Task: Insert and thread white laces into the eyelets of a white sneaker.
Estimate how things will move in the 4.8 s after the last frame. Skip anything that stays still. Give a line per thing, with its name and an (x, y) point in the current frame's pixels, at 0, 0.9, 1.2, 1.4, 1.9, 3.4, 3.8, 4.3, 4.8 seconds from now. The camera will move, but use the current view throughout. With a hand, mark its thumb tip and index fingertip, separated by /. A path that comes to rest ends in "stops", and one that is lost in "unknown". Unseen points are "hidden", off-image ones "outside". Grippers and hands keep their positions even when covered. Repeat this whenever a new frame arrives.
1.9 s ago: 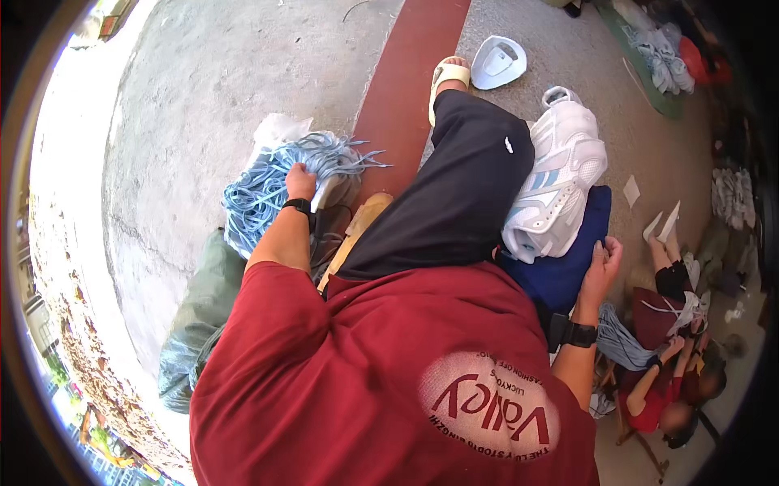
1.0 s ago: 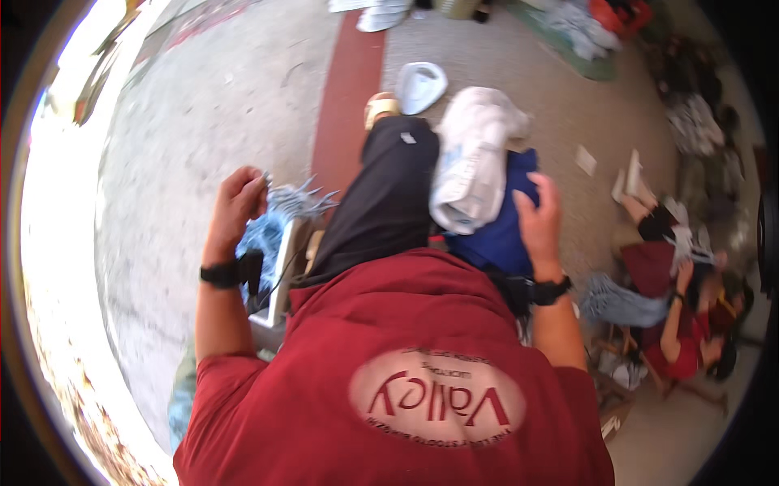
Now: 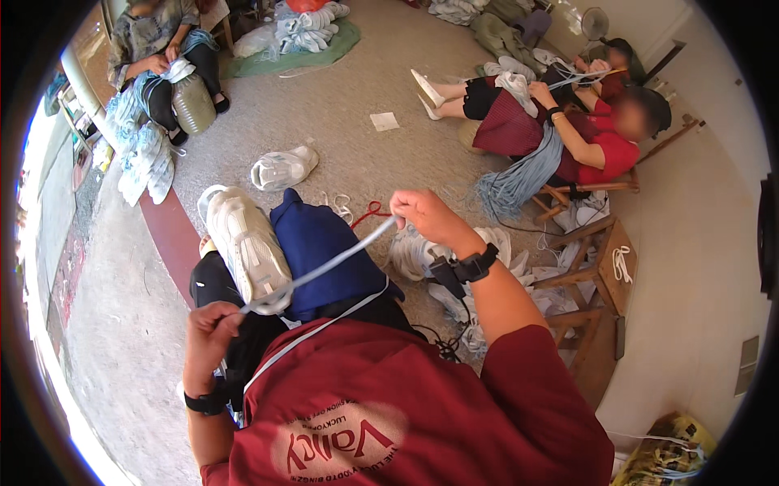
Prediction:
light blue shoelace: (326, 266) (270, 266) (253, 266) (252, 259) (250, 245) (251, 241) (238, 248) (244, 245) (243, 241)
left hand: (238, 316)/(240, 320) (259, 267)/(260, 254) (245, 266)/(246, 268) (254, 259)/(259, 258) (246, 252)/(245, 255) (242, 248)/(237, 250) (212, 273)/(207, 272) (107, 401)/(105, 398) (120, 455)/(122, 455)
right hand: (396, 216)/(398, 217) (248, 283)/(256, 283) (263, 265)/(272, 263) (253, 264)/(261, 266) (258, 241)/(259, 236) (266, 235)/(267, 231) (269, 235)/(274, 233) (566, 158)/(567, 156) (550, 158)/(552, 160)

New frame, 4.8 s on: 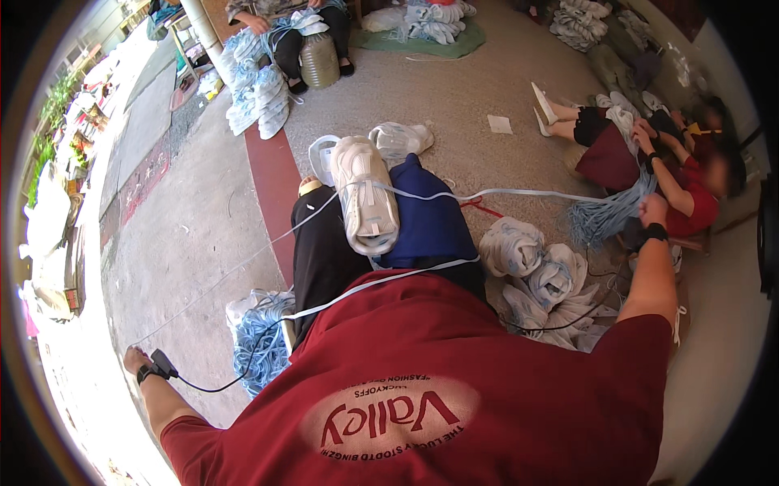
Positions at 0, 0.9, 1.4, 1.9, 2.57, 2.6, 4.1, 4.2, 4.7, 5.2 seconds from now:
light blue shoelace: (368, 183) (366, 188) (366, 191) (359, 192) (359, 189) (359, 189) (371, 180) (372, 179) (359, 199) (341, 203)
white sneaker upper: (366, 197) (368, 208) (367, 208) (366, 208) (367, 203) (368, 203) (366, 203) (366, 202) (360, 197) (344, 198)
left hand: (145, 345)/(148, 346) (362, 204)/(371, 193) (363, 202)/(370, 194) (361, 204)/(366, 196) (367, 207)/(367, 203) (367, 206)/(367, 203) (369, 198)/(365, 196) (370, 199)/(367, 195) (377, 234)/(371, 237) (381, 235)/(372, 228)
right hand: (645, 190)/(646, 193) (381, 182)/(386, 185) (378, 181)/(383, 185) (371, 183)/(377, 183) (373, 196)/(375, 192) (374, 194)/(376, 191) (381, 192)/(377, 192) (382, 193)/(377, 193) (382, 211)/(376, 204) (363, 217)/(370, 233)

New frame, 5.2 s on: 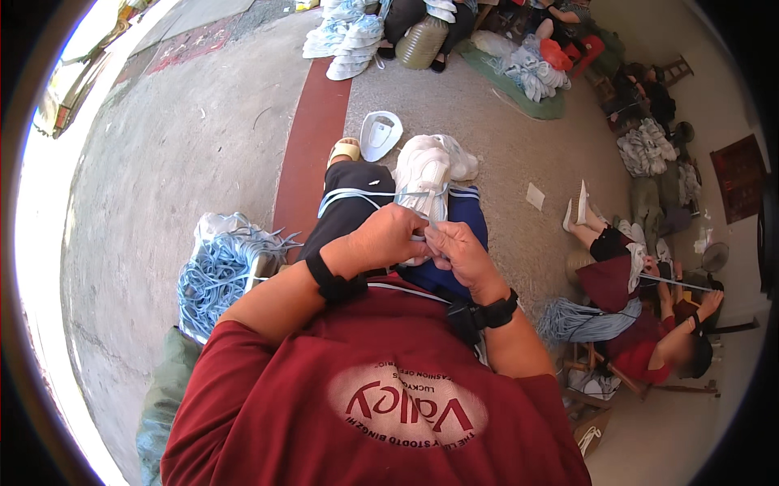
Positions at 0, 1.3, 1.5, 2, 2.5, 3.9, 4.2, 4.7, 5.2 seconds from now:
light blue shoelace: (411, 196) (406, 194) (410, 191) (418, 180) (426, 182) (425, 190) (459, 211) (513, 242) (469, 236)
white sneaker upper: (421, 194) (415, 202) (416, 203) (417, 203) (419, 203) (425, 196) (460, 211) stops
left hand: (429, 250)/(423, 237) (304, 152)/(308, 162) (395, 189)/(392, 196) (414, 181)/(411, 177) (417, 181)/(412, 176) (402, 192)/(402, 188) (433, 199)/(454, 194) (479, 288)/(493, 277) (460, 245)/(477, 232)
right hand: (430, 226)/(424, 243) (424, 216)/(425, 207) (427, 214)/(424, 199) (432, 186)/(428, 192) (432, 186)/(426, 192) (396, 245)/(398, 247) (491, 252)/(480, 271) (517, 231)/(481, 254) (450, 257)/(428, 266)

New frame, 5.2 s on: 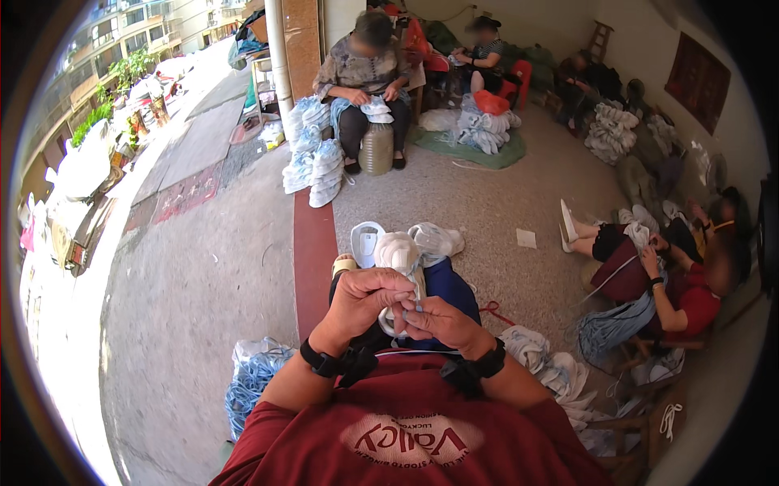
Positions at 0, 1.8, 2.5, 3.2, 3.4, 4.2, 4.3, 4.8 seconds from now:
light blue shoelace: (414, 292) (407, 292) (412, 264) (422, 306) (423, 316) (420, 314) (422, 312) (418, 308)
left hand: (405, 299)/(414, 286) (397, 281)/(398, 271) (404, 295)/(402, 281) (429, 331)/(421, 331) (429, 333)/(422, 333) (432, 329)/(424, 331) (433, 330)/(422, 332) (431, 330)/(417, 333)
right hand: (409, 311)/(398, 324) (413, 304)/(406, 315) (569, 114)/(528, 125) (427, 267)/(430, 266) (416, 276)/(415, 268) (401, 271)/(399, 271) stops

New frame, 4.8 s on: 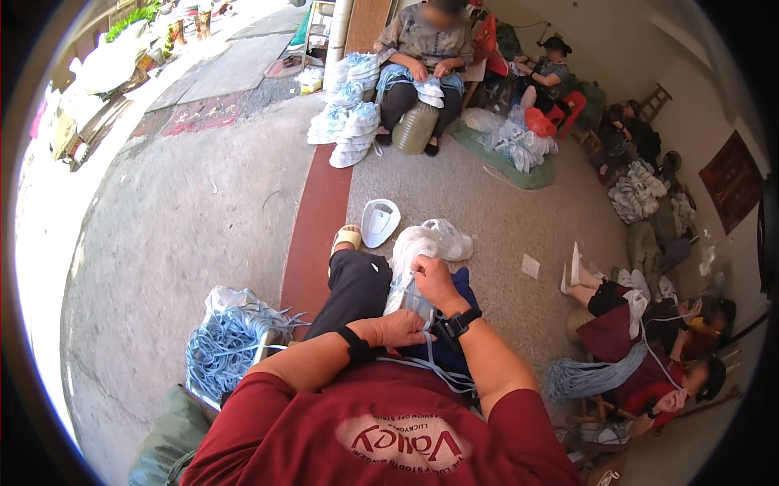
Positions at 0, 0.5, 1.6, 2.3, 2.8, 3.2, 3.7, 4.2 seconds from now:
light blue shoelace: (424, 313) (421, 316) (416, 293) (422, 297) (411, 285) (414, 278) (413, 278) (420, 271)
left hand: (433, 342)/(415, 338) (432, 342)/(413, 339) (451, 354)/(444, 349) (473, 353)/(456, 349) (310, 321)/(314, 343) (204, 302)/(209, 317) (383, 287)/(383, 278) (402, 257)/(399, 257)
right hand: (417, 270)/(417, 269) (418, 270)/(419, 269) (421, 290)/(422, 284) (427, 322)/(436, 292) (459, 337)/(473, 343) (515, 367)/(519, 373) (427, 287)/(437, 287) (441, 274)/(442, 272)

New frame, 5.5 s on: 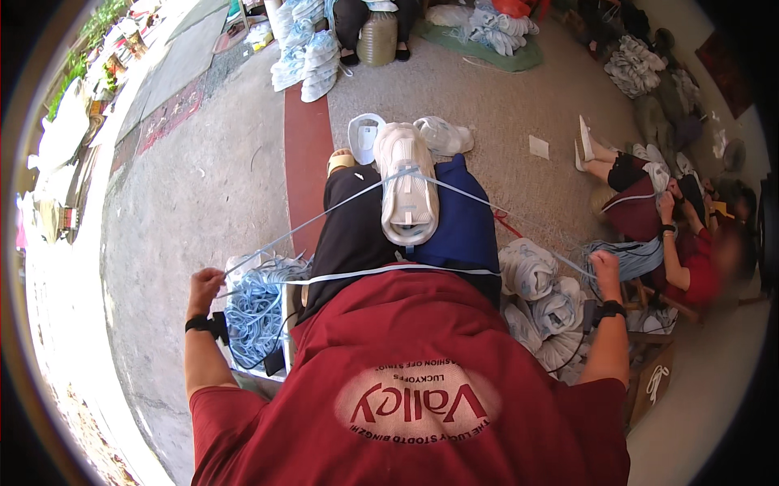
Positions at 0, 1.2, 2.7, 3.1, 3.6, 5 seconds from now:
light blue shoelace: (409, 171) (409, 175) (402, 172) (388, 166) (389, 166) (395, 170)
left hand: (223, 275)/(223, 277) (383, 235)/(377, 235) (400, 184)/(397, 189) (412, 181)/(408, 180) (414, 182)/(409, 179) (397, 174)/(389, 175)
right hand: (592, 258)/(594, 261) (443, 216)/(453, 218) (418, 168)/(426, 172) (413, 184)/(417, 184) (419, 181)/(419, 181) (411, 177)/(404, 172)

